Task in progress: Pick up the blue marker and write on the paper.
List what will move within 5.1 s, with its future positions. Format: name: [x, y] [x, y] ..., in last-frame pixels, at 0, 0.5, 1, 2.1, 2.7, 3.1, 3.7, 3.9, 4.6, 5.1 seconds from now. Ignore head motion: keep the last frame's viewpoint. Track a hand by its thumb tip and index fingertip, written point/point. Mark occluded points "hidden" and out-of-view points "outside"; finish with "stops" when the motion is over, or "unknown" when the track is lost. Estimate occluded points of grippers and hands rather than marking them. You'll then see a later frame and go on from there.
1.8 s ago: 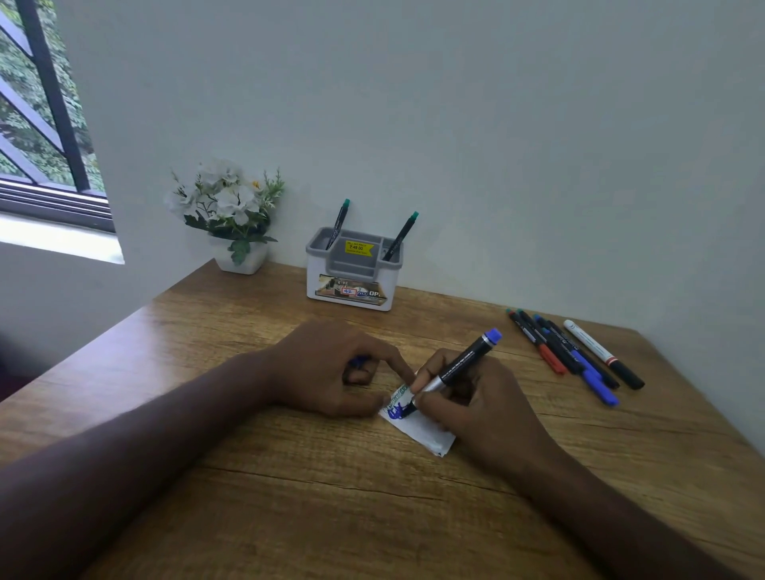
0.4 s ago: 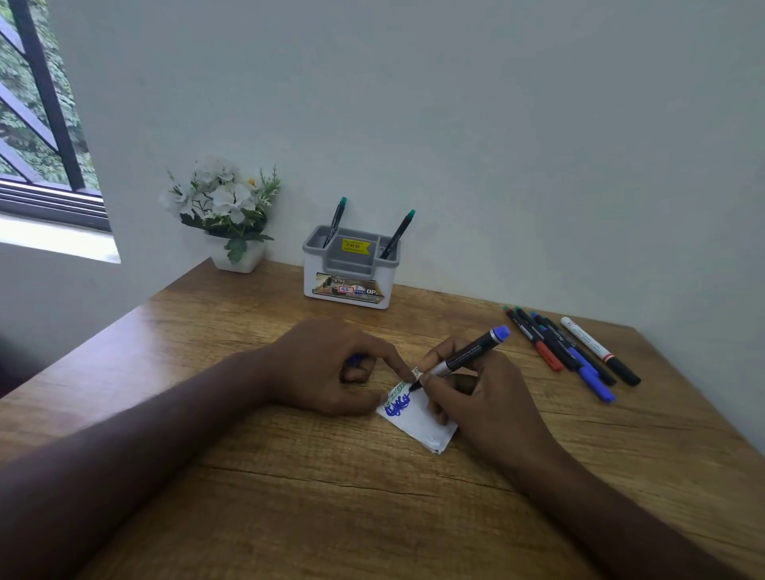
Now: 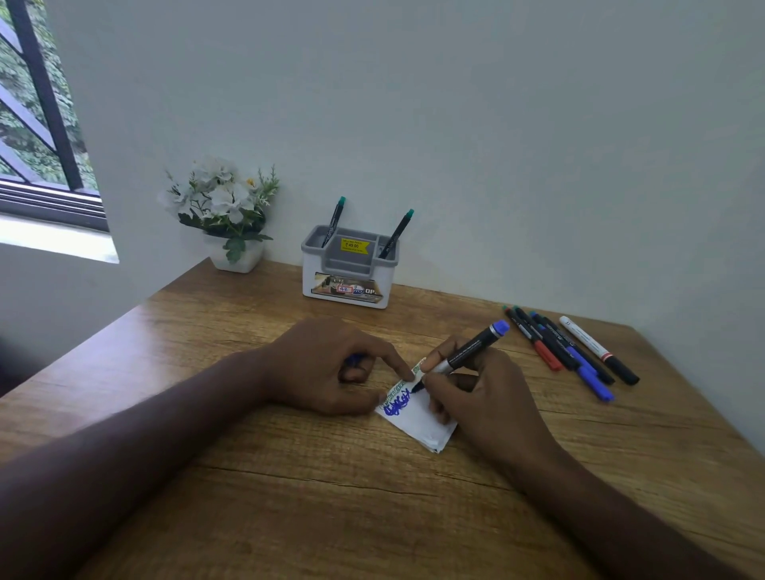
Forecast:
blue marker with black and silver barrel: [460, 356] [463, 356] [473, 347] [471, 349] [472, 347] [477, 346] [482, 344] [507, 334] [495, 329] [473, 341]
blue marker cap: [354, 360] [354, 360] [353, 359] [355, 359] [355, 359] [353, 360] [353, 359] [352, 360] [377, 329] [389, 341]
left hand: [387, 391]/[412, 365] [386, 392]/[412, 363] [389, 390]/[412, 362] [387, 392]/[413, 363] [387, 391]/[413, 363] [388, 392]/[412, 363] [388, 391]/[412, 361] [387, 393]/[411, 364] [373, 343]/[403, 320] [392, 355]/[400, 332]
right hand: [425, 371]/[427, 365] [427, 366]/[429, 365] [433, 358]/[438, 358] [434, 360]/[435, 361] [437, 356]/[437, 356] [443, 355]/[442, 354] [449, 349]/[450, 346] [467, 334]/[475, 335] [486, 331]/[473, 317] [473, 339]/[459, 333]

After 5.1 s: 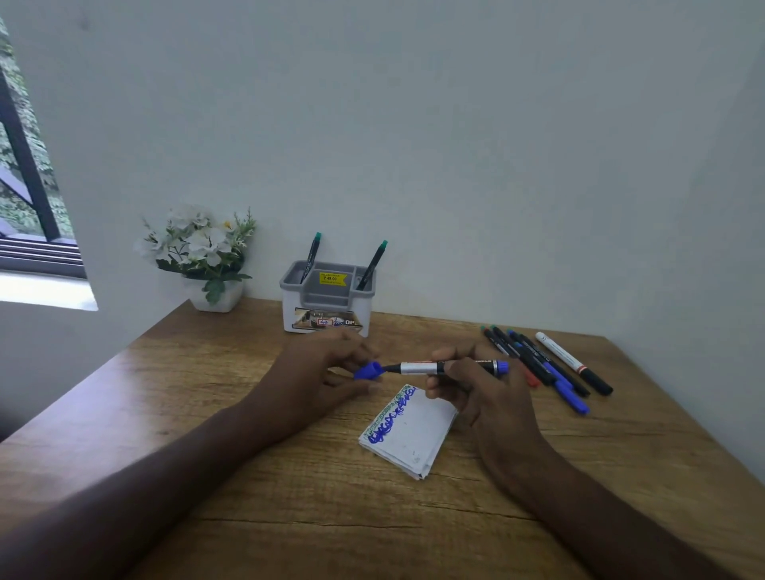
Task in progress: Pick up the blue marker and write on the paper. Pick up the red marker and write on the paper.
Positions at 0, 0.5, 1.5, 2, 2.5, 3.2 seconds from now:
blue marker with black and silver barrel: [445, 368] [444, 367] [429, 361] [370, 316] [292, 199] [300, 263]
blue marker cap: [368, 372] [372, 370] [384, 372] [369, 359] hidden hidden
left hand: [372, 386]/[379, 362] [373, 380]/[384, 351] [385, 380]/[393, 370] [375, 340]/[371, 286] [297, 217]/[286, 155] [382, 372]/[379, 349]
right hand: [449, 365]/[434, 360] [446, 362]/[435, 358] [424, 359]/[421, 357] [402, 377]/[413, 360] [412, 381]/[415, 378] [478, 360]/[476, 352]

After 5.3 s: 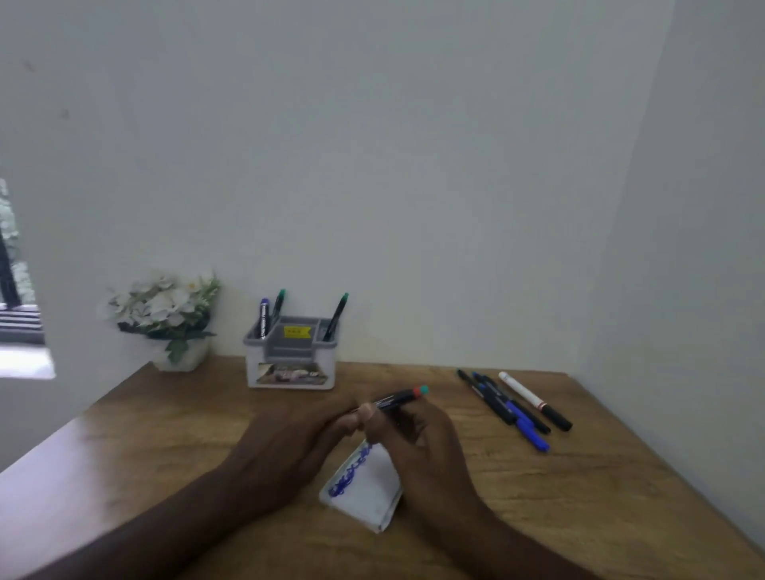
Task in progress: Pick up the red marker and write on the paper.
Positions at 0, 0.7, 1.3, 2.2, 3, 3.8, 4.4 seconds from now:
red marker with black barrel: [392, 401] [393, 438] [391, 458] [395, 456] [398, 452] [401, 447] [403, 447]
left hand: [355, 411]/[363, 426] [342, 462]/[356, 441] [347, 469]/[362, 443] stops
right hand: [365, 405]/[358, 414] [378, 456]/[374, 448] [365, 477]/[361, 481] [365, 476]/[363, 483] [368, 470]/[365, 478] stops

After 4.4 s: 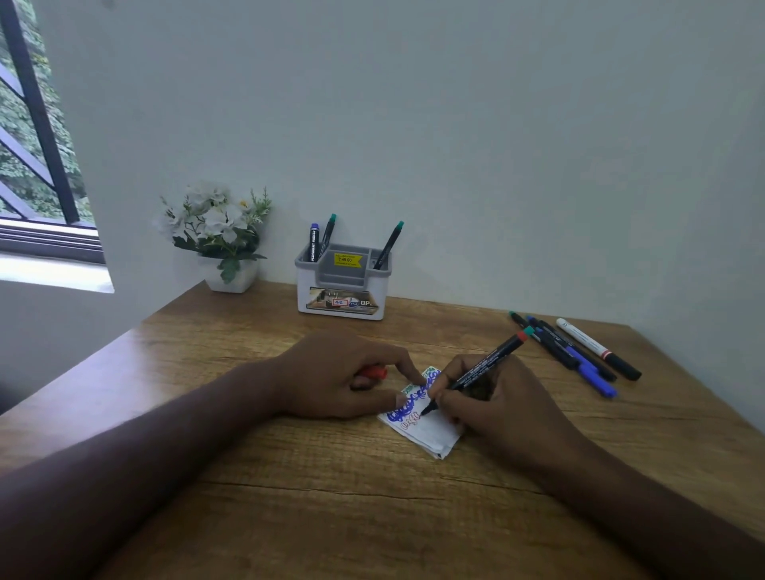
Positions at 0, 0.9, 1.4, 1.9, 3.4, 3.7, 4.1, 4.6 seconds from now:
red marker with black barrel: [479, 370] [483, 365] [484, 365] [482, 366] [482, 362] [486, 359] [525, 337] [498, 337]
red marker cap: [373, 372] [373, 373] [373, 373] [372, 372] [373, 372] [375, 374] [394, 329] [398, 335]
left hand: [406, 390]/[420, 369] [406, 396]/[423, 371] [405, 395]/[422, 371] [406, 396]/[423, 371] [406, 396]/[423, 371] [406, 395]/[423, 371] [393, 342]/[415, 337] [404, 341]/[419, 321]
right hand: [433, 391]/[431, 397] [438, 386]/[437, 389] [438, 384]/[436, 385] [436, 384]/[435, 382] [440, 379]/[436, 380] [443, 377]/[439, 380] [481, 342]/[481, 335] [484, 337]/[480, 329]

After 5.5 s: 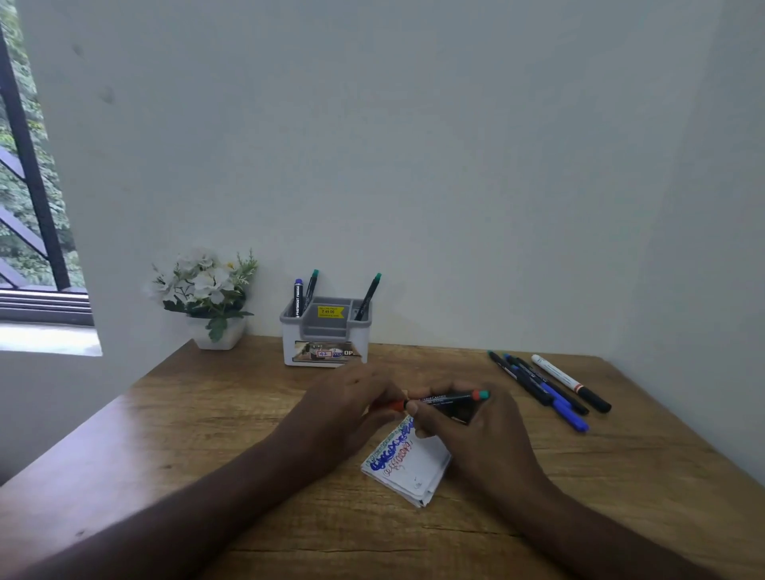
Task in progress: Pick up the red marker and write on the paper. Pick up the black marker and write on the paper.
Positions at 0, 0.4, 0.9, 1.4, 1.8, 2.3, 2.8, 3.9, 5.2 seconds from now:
red marker with black barrel: [440, 401] [352, 309] [353, 265] [356, 297] stops
red marker cap: [394, 407] [369, 355] hidden hidden hidden hidden hidden hidden hidden
black marker with green end: [521, 378] [521, 378] [521, 378] [521, 378] [498, 356] [474, 381] [448, 409] [447, 396] [428, 402]
white marker with black cap: [570, 383] [570, 383] [570, 383] [570, 383] [570, 383] [570, 383] [578, 386] [459, 370] [498, 379]
slim black pen with blue cap: [538, 380] [538, 380] [538, 380] [538, 380] [528, 380] [516, 381] [503, 381] [448, 377] [440, 373]
left hand: [400, 409]/[400, 401] [370, 339]/[365, 322] [367, 287]/[355, 289] [367, 331]/[355, 320] [359, 389]/[349, 385] [360, 396]/[349, 395] [365, 399]/[353, 399] [396, 417]/[398, 399] [396, 410]/[405, 415]
right hand: [411, 404]/[419, 398] [415, 394]/[421, 398] [422, 397]/[424, 410] [432, 389]/[430, 394] [504, 371]/[497, 373] [485, 388]/[484, 356] [470, 390]/[503, 356] [455, 396]/[448, 399] [407, 400]/[393, 398]

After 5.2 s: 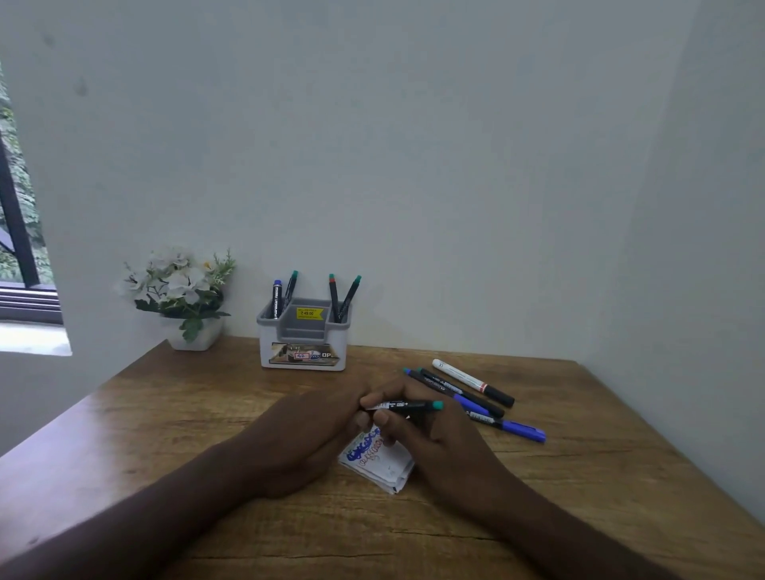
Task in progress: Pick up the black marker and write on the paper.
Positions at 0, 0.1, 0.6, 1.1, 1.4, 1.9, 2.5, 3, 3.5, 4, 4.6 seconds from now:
black marker with green end: [402, 407] [404, 403] [443, 361] [435, 396] [442, 398] [441, 396] [441, 397] [441, 396] [444, 395] stops
black marker cap: hidden hidden [332, 402] [325, 422] stops
left hand: [368, 414]/[377, 419] [373, 411]/[376, 424] [368, 412]/[369, 385] [370, 446]/[385, 416] stops
right hand: [379, 404]/[365, 402] [385, 403]/[370, 419] [452, 349]/[415, 356] [407, 412]/[402, 408] [413, 418]/[405, 417] [408, 416]/[406, 416] [405, 417]/[404, 416] [402, 417]/[405, 408] [409, 412]/[414, 406] [410, 408]/[411, 402] [417, 405]/[412, 405]

